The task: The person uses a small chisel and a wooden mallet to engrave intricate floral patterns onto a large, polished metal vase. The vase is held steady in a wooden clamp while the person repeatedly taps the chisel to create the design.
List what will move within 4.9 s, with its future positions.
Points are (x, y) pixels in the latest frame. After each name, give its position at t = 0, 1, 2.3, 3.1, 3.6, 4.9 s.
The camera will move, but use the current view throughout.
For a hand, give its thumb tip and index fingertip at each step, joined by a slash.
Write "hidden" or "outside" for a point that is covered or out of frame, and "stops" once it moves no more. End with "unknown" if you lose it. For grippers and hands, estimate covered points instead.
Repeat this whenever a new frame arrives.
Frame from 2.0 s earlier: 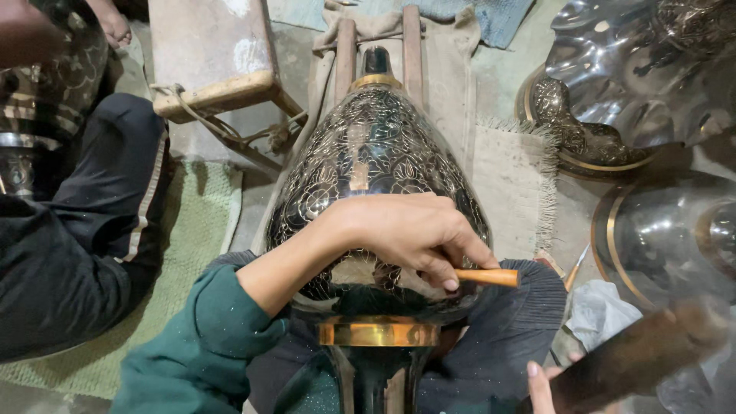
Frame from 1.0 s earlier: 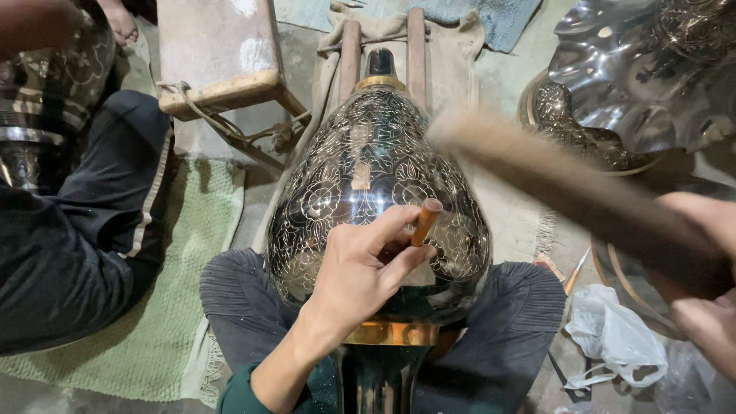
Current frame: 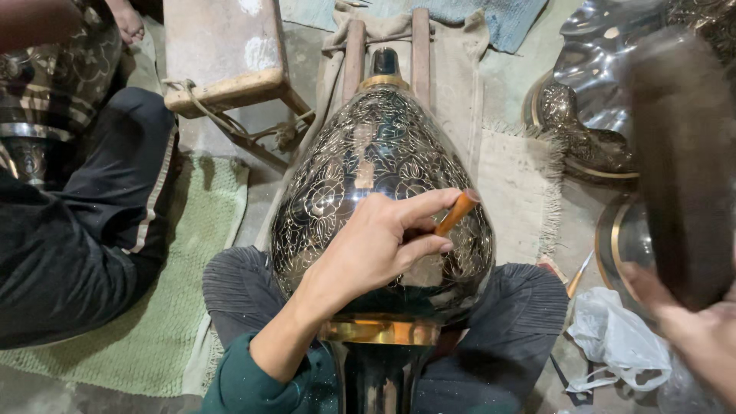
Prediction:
small orange-handled chisel: (452, 216) (448, 219) (419, 222) (481, 237) (495, 279) (440, 209)
flat dark wooden mallet: (683, 178) (615, 189) (555, 219) (600, 274) (625, 360) (572, 247)
left hand: (445, 245)/(456, 191) (444, 244)/(453, 191) (435, 242)/(418, 203) (472, 269)/(493, 236) (462, 295)/(485, 282) (447, 235)/(447, 178)
right hand: (632, 275)/(652, 246) (659, 280)/(648, 212) (649, 265)/(617, 203) (618, 332)/(642, 298) (549, 375)/(579, 367) (616, 319)/(623, 270)

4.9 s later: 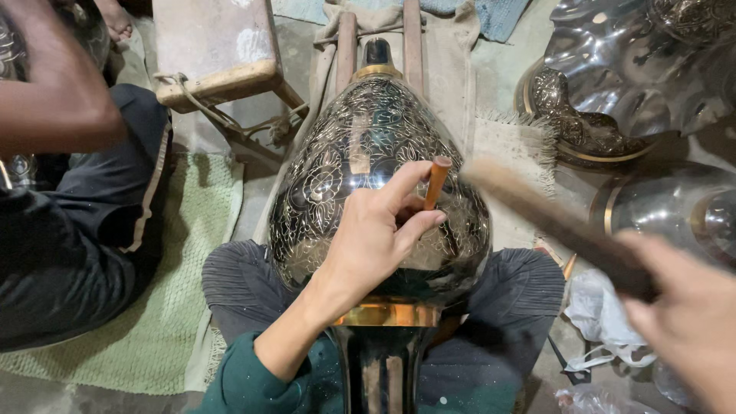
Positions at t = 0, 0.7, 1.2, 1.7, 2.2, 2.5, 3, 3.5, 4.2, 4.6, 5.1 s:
small orange-handled chisel: (435, 189) (442, 196) (440, 199) (451, 208) (469, 225) (478, 241) (482, 272) (487, 266) (484, 271) (473, 231) (434, 213)
flat dark wooden mallet: (563, 228) (570, 208) (562, 220) (581, 224) (587, 270) (618, 297) (641, 363) (511, 340) (610, 368) (606, 280) (628, 192)
left hand: (442, 214)/(441, 158) (443, 221)/(440, 174) (439, 229)/(442, 179) (449, 235)/(457, 188) (457, 252)/(479, 222) (463, 266)/(499, 229) (451, 286)/(502, 270) (455, 283)/(509, 267) (452, 280)/(499, 271) (462, 256)/(487, 226) (433, 239)/(435, 202)
right hand: (608, 295)/(613, 247) (639, 273)/(636, 215) (608, 279)/(607, 227) (615, 279)/(630, 233) (603, 325)/(623, 285) (580, 351)/(615, 324) (536, 374)/(567, 366) (505, 376)/(529, 352) (534, 379)/(554, 376) (595, 335)/(636, 303) (646, 280)/(658, 210)

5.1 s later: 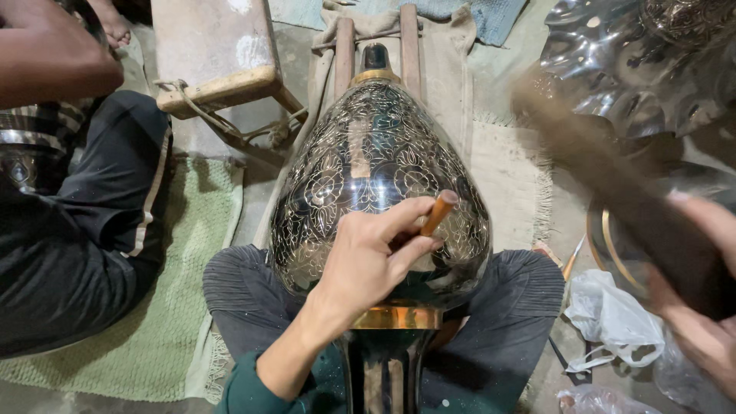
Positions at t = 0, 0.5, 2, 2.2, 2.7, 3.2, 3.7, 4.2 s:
small orange-handled chisel: (435, 217) (445, 205) (435, 214) (427, 215) (413, 237) (407, 228) (453, 209) (484, 233)
flat dark wooden mallet: (627, 195) (543, 249) (576, 217) (568, 216) (536, 243) (555, 186) (621, 199) (585, 305)
left hand: (434, 243)/(436, 206) (443, 235)/(451, 185) (436, 234)/(442, 191) (433, 233)/(431, 196) (423, 236)/(410, 225) (425, 235)/(407, 217) (451, 237)/(454, 200) (469, 263)/(493, 233)
right hand: (646, 282)/(657, 213) (602, 306)/(589, 239) (661, 277)/(655, 206) (660, 256)/(653, 194) (661, 282)/(630, 211) (649, 268)/(627, 207) (647, 289)/(653, 224) (616, 366)/(640, 320)

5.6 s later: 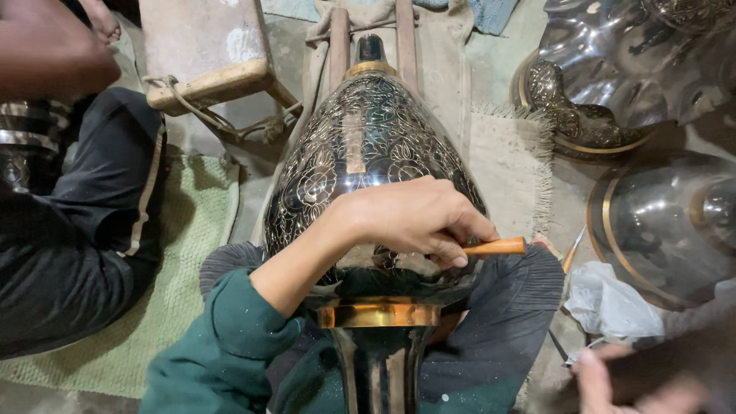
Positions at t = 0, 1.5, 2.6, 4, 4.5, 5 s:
small orange-handled chisel: (490, 247) (410, 220) (457, 229) (454, 251) (456, 260) (450, 224)
flat dark wooden mallet: (655, 370) (543, 239) (582, 263) (641, 324) (715, 295) (547, 283)
left hand: (460, 267)/(481, 247) (420, 239)/(412, 197) (452, 255)/(463, 215) (447, 274)/(463, 241) (440, 284)/(468, 255) (444, 251)/(463, 199)
right hand: (586, 347)/(625, 338) (625, 292)/(608, 224) (632, 319)/(653, 254) (645, 357)/(660, 322) (648, 345)/(685, 324) (594, 344)/(598, 287)

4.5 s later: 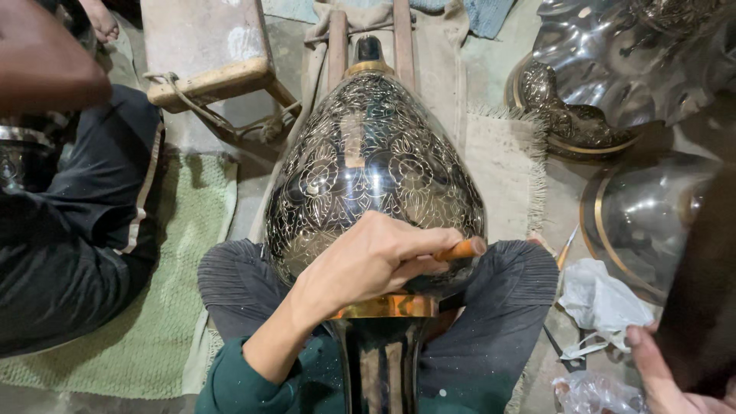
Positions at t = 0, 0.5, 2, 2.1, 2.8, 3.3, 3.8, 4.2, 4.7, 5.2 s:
small orange-handled chisel: (458, 250) (451, 215) (430, 213) (425, 218) (418, 228) (424, 233) (429, 241) (319, 212) (252, 194) (272, 210)
flat dark wooden mallet: (704, 287) (543, 277) (617, 199) (559, 232) (548, 239) (554, 241) (574, 253) (578, 263) hidden hidden
large engraved metal vase with brass collar: (375, 200) (375, 200) (375, 200) (375, 200) (375, 200) (375, 200) (375, 200) (375, 200) (375, 208) (383, 215)
left hand: (442, 273)/(470, 244) (446, 242)/(464, 191) (430, 235)/(436, 188) (423, 242)/(428, 203) (420, 244)/(419, 207) (424, 254)/(428, 220) (430, 257)/(431, 240) (348, 216)/(332, 198) (260, 201)/(266, 199) (281, 213)/(290, 207)
right hand: (641, 337)/(675, 316) (589, 336)/(593, 280) (629, 274)/(649, 199) (634, 282)/(641, 205) (631, 295)/(633, 219) (650, 301)/(638, 227) (643, 317)/(647, 250) (595, 332)/(614, 277) (504, 285)/(511, 270) (506, 220)/(477, 209)

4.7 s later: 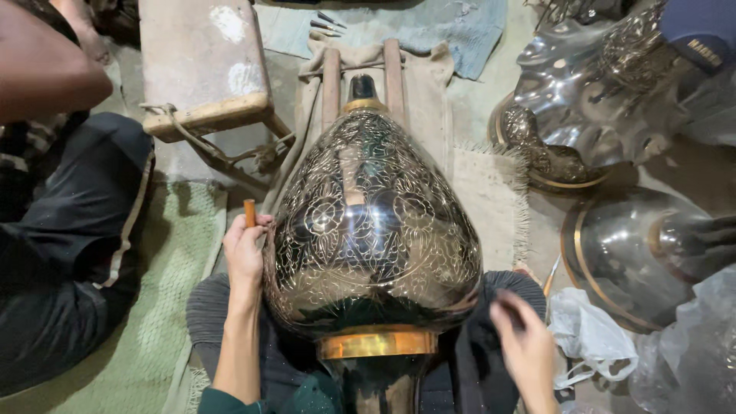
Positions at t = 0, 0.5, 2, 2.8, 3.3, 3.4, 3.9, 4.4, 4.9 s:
small orange-handled chisel: (251, 216) (267, 232) (362, 243) (370, 246) (391, 246) (397, 249) (435, 274) (451, 294) (438, 266)
flat dark wooden mallet: hidden hidden (521, 263) (488, 174) (499, 217) (529, 205) (602, 293) (542, 331) (525, 318)
left hand: (258, 223)/(265, 221) (276, 236)/(285, 229) (384, 262)/(361, 220) (386, 265)/(370, 246) (398, 270)/(395, 236) (400, 274)/(404, 235) (422, 302)/(448, 270) (427, 312)/(453, 292) (427, 298)/(463, 251)
right hand: (497, 310)/(503, 296) (500, 248)/(470, 236) (552, 315)/(560, 276) (579, 215)/(543, 158) (573, 255)/(560, 193) (587, 269)/(576, 211) (580, 335)/(613, 299) (546, 366)/(567, 340) (528, 362)/(554, 331)

